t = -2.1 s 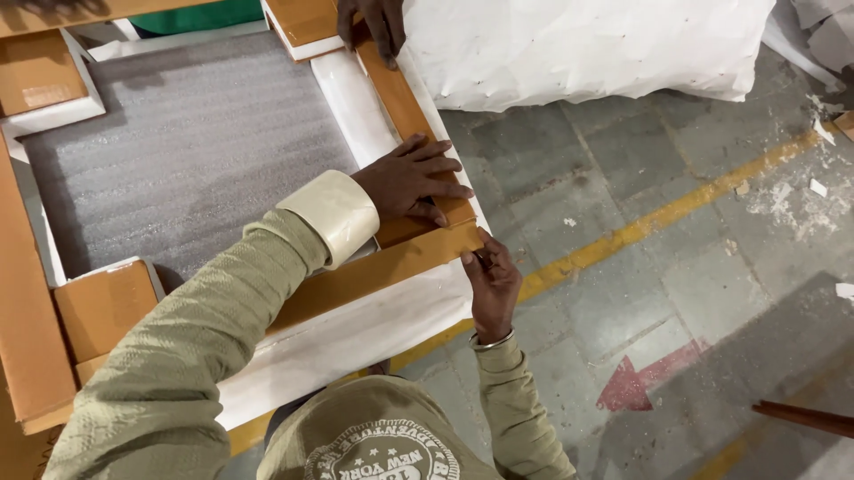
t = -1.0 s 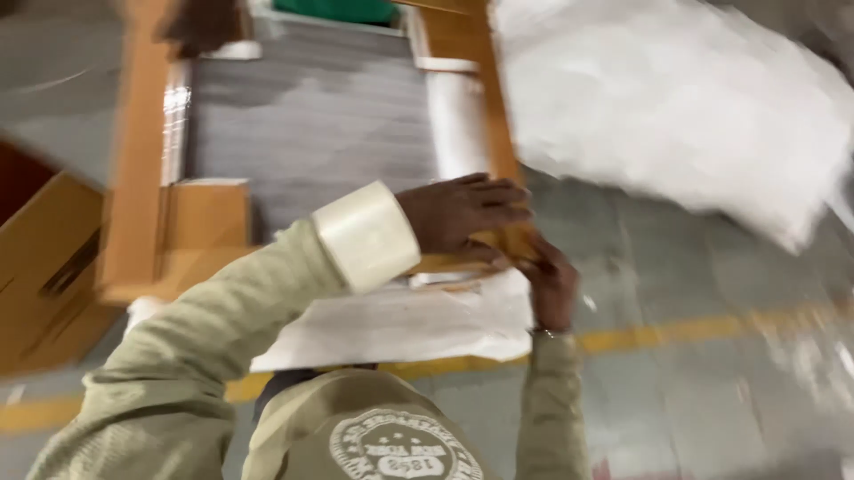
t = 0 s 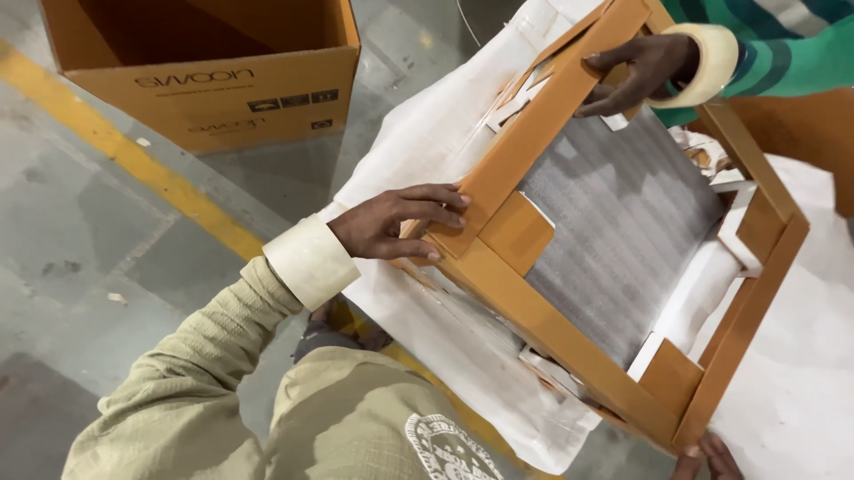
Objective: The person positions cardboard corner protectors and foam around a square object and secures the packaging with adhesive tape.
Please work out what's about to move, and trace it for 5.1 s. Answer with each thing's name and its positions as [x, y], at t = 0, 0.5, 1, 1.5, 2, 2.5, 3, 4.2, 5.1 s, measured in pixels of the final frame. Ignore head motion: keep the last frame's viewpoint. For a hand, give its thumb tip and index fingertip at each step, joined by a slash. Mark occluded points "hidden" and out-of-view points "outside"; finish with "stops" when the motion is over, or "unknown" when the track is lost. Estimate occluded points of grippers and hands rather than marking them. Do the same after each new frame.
square foam-wrapped package with cardboard protectors: [621, 233] [609, 222] [606, 208] [574, 234] [574, 234] [574, 234] [574, 234] [574, 234] [534, 221]
roll of clear packing tape: [311, 261] [295, 261] [294, 262] [305, 218] [438, 175] [433, 192] [469, 249] [467, 241] [464, 259]
left hand: [433, 260]/[458, 229] [426, 249]/[445, 219] [426, 244]/[443, 216] [452, 177]/[458, 157] [471, 173]/[469, 163] [404, 146]/[384, 143] [321, 171]/[314, 185] [300, 184]/[300, 201] [362, 238]/[362, 209]

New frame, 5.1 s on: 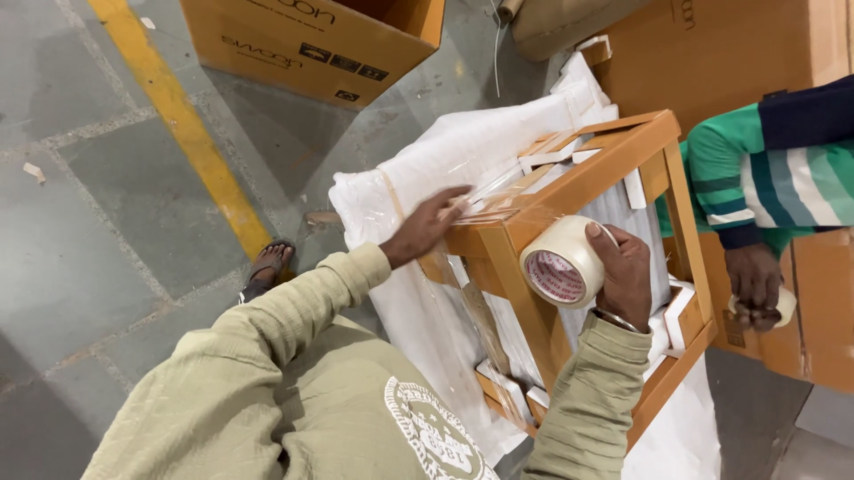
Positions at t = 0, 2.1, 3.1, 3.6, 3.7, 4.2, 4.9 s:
square foam-wrapped package with cardboard protectors: [580, 267] [584, 211] [725, 338] [689, 309] [672, 292] [652, 279] [652, 279]
roll of clear packing tape: [564, 264] [673, 474] [618, 442] [584, 452] [588, 450] [540, 417] outside
left hand: [457, 214]/[458, 192] [483, 171]/[535, 128] outside/[693, 461] [620, 453]/[645, 445] [595, 443]/[604, 430] [597, 433]/[596, 421] [574, 415]/[584, 383]
right hand: [593, 227]/[575, 230] [680, 478]/[668, 462] [625, 445]/[617, 426] [587, 449]/[584, 428] [593, 447]/[582, 428] [546, 403]/[545, 389] outside

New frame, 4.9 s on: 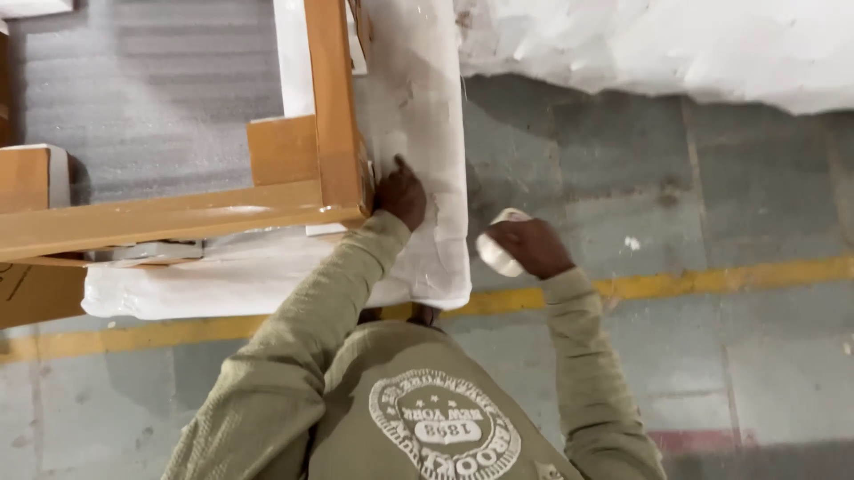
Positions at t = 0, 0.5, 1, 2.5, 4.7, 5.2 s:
square foam-wrapped package with cardboard protectors: [160, 93] [203, 101] [155, 96] [38, 244] hidden hidden
roll of clear packing tape: [504, 244] [518, 298] [467, 310] outside [253, 203] [298, 148]
left hand: [423, 192]/[397, 159] [392, 225]/[398, 210] [400, 242]/[390, 221] outside unknown
right hand: [492, 234]/[490, 232] [518, 287]/[513, 285] [476, 295]/[471, 294] [146, 392]/[112, 392] [458, 228]/[469, 191] [480, 199]/[500, 169]

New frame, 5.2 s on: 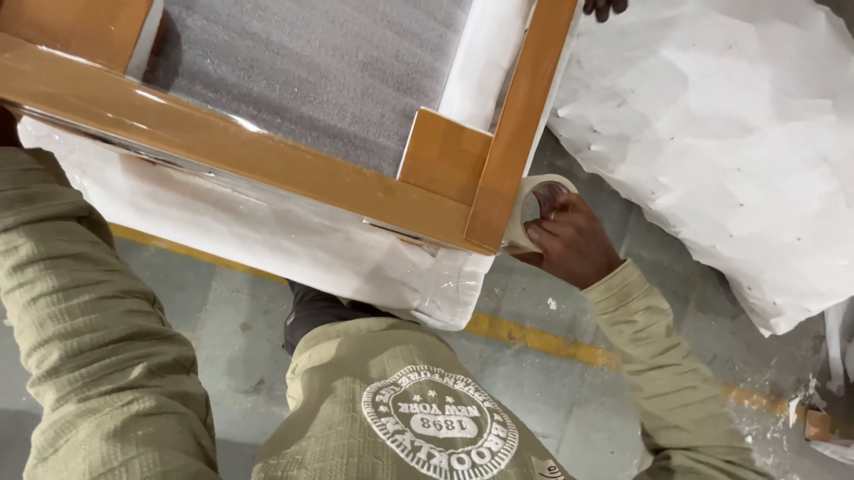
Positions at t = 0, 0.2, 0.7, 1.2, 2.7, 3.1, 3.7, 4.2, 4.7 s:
square foam-wrapped package with cardboard protectors: hidden hidden outside [276, 8] outside outside outside outside [292, 22]
roll of clear packing tape: [538, 213] [537, 197] [580, 55] [582, 50] outside stops
right hand: [510, 254]/[540, 238] [535, 240]/[544, 216] [580, 107]/[578, 77] [571, 104]/[575, 67] [463, 226]/[479, 206] [445, 234]/[458, 211] [560, 113]/[575, 69] [529, 36]/outside [531, 45]/[590, 8]

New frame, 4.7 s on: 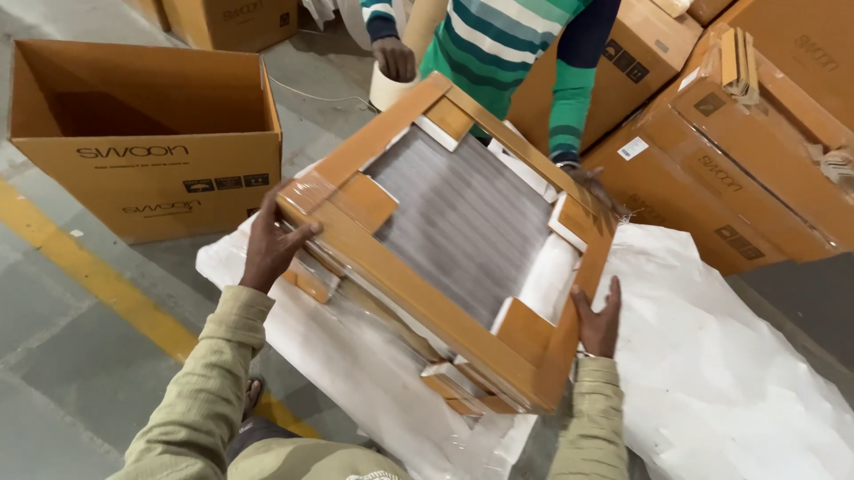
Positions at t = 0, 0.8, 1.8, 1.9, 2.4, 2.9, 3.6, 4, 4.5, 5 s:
square foam-wrapped package with cardboard protectors: [454, 240] [448, 227] [470, 230] [473, 236] [479, 224] [473, 213] [470, 231] [475, 228] [467, 236] [467, 236]
roll of clear packing tape: [391, 87] [391, 87] [297, 214] [314, 233] [342, 289] [379, 297] [335, 390] [329, 393] [327, 349] [363, 372]
left hand: [320, 224]/[284, 176] [300, 236]/[315, 172] [306, 221]/[322, 189] [301, 212]/[324, 186] [319, 226]/[337, 180] [319, 258]/[336, 235] [307, 238]/[324, 231] [345, 256]/[358, 254] [310, 313]/[324, 283] [346, 291]/[352, 304]
right hand: [578, 289]/[614, 280] [265, 236]/[308, 186] [210, 192]/[247, 188] [208, 206]/[245, 210] [262, 258]/[292, 267] [326, 252]/[354, 239] [319, 337]/[319, 341] [315, 345]/[319, 345] [310, 329]/[341, 303] [321, 351]/[416, 382]

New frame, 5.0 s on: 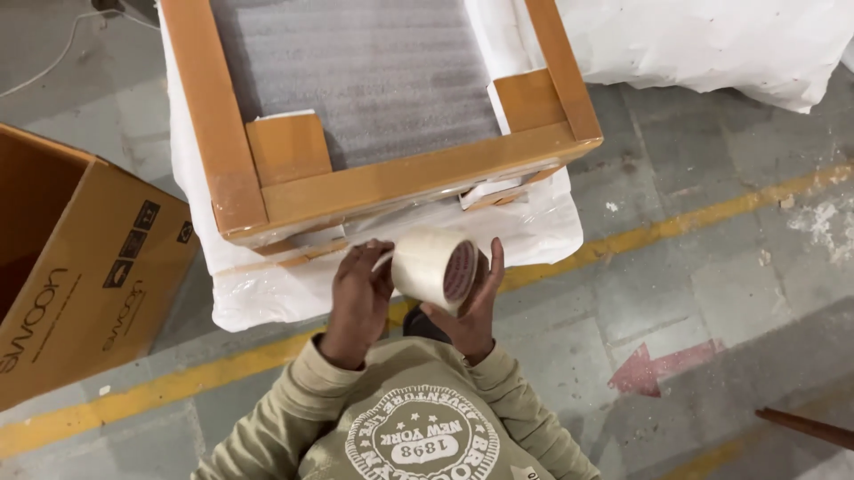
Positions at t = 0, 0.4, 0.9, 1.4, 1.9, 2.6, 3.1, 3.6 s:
square foam-wrapped package with cardboard protectors: [374, 87] [374, 87] [389, 81] [387, 70] [429, 64] [409, 72] [400, 91] [405, 85]
roll of clear packing tape: [435, 268] [400, 296] [402, 232] [409, 231] [391, 249] [389, 302] [378, 316] [336, 368]
left hand: [370, 245]/[385, 245] [506, 242]/[507, 210] [482, 165]/[478, 100] [476, 158]/[477, 125] [494, 157]/[476, 95] [423, 218]/[409, 217] [405, 241]/[404, 239] [247, 292]/[276, 302]
right hand: [427, 305]/[498, 241] [461, 238]/[429, 234] [429, 194]/[419, 182] [439, 189]/[414, 189] [498, 176]/[494, 167] [464, 157]/[484, 105] [406, 198]/[390, 158] [439, 213]/[430, 185]

